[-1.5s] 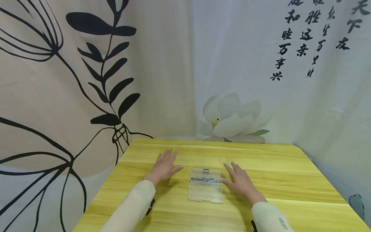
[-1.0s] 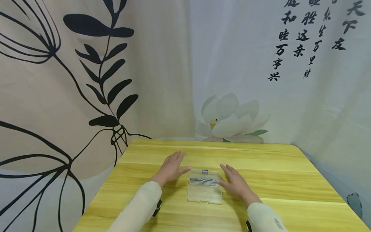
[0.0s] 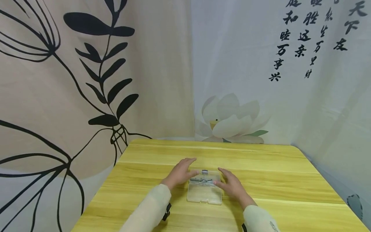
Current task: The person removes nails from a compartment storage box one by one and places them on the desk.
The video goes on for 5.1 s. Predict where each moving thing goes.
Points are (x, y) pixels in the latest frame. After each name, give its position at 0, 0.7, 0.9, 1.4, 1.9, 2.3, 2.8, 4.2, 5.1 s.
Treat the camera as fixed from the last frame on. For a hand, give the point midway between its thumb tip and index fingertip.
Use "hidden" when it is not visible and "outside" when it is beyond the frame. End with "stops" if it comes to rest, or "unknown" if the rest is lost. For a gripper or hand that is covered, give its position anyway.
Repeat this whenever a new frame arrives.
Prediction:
left hand: (195, 165) (197, 169) (197, 170) (197, 171) (198, 173) (198, 174) (198, 176) (200, 179) (201, 180)

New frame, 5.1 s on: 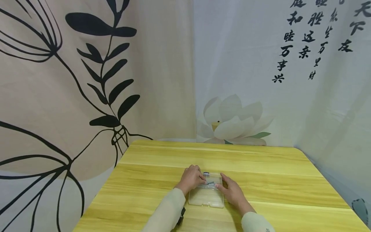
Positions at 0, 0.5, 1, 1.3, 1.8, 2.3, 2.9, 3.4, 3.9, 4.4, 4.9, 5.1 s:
thin silver nail: hidden hidden hidden hidden (209, 176) (202, 171) (193, 169) (182, 166) (177, 165) (177, 166) stops
left hand: (203, 183) (203, 183) (204, 184) (204, 183) (202, 177) (196, 173) (187, 169) (176, 165) (172, 164) (172, 165) stops

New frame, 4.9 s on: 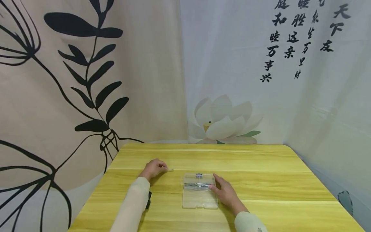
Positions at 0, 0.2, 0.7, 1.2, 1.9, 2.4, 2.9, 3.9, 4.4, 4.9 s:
left hand: (164, 169) (164, 171) (162, 169) (162, 164) (171, 161) (177, 162) (181, 167) (187, 180) stops

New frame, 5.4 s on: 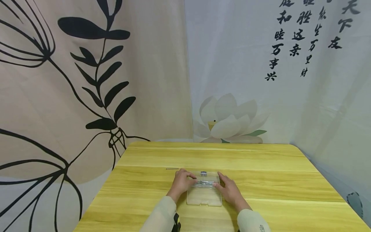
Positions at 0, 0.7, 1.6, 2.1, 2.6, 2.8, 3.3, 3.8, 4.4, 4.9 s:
thin silver nail: hidden hidden hidden (196, 177) (190, 169) (186, 167) (175, 168) stops
left hand: (193, 180) (195, 181) (196, 183) (194, 178) (188, 169) (184, 168) (173, 170) stops

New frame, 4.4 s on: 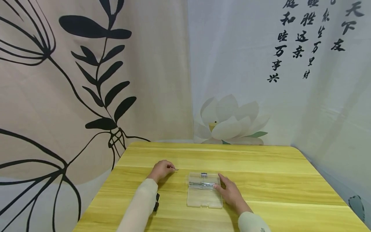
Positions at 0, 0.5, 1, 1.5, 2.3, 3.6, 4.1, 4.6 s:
left hand: (172, 170) (172, 170) (172, 169) (168, 171) (166, 167) (192, 167) (198, 174) (201, 178)

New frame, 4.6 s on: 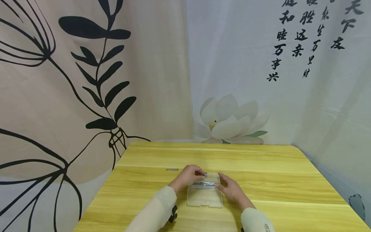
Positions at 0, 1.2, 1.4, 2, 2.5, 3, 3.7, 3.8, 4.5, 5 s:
thin silver nail: hidden hidden hidden hidden hidden hidden hidden hidden (205, 182) (197, 175)
left hand: (201, 177) (202, 183) (202, 184) (203, 184) (202, 185) (202, 186) (203, 185) (203, 185) (198, 179) (190, 174)

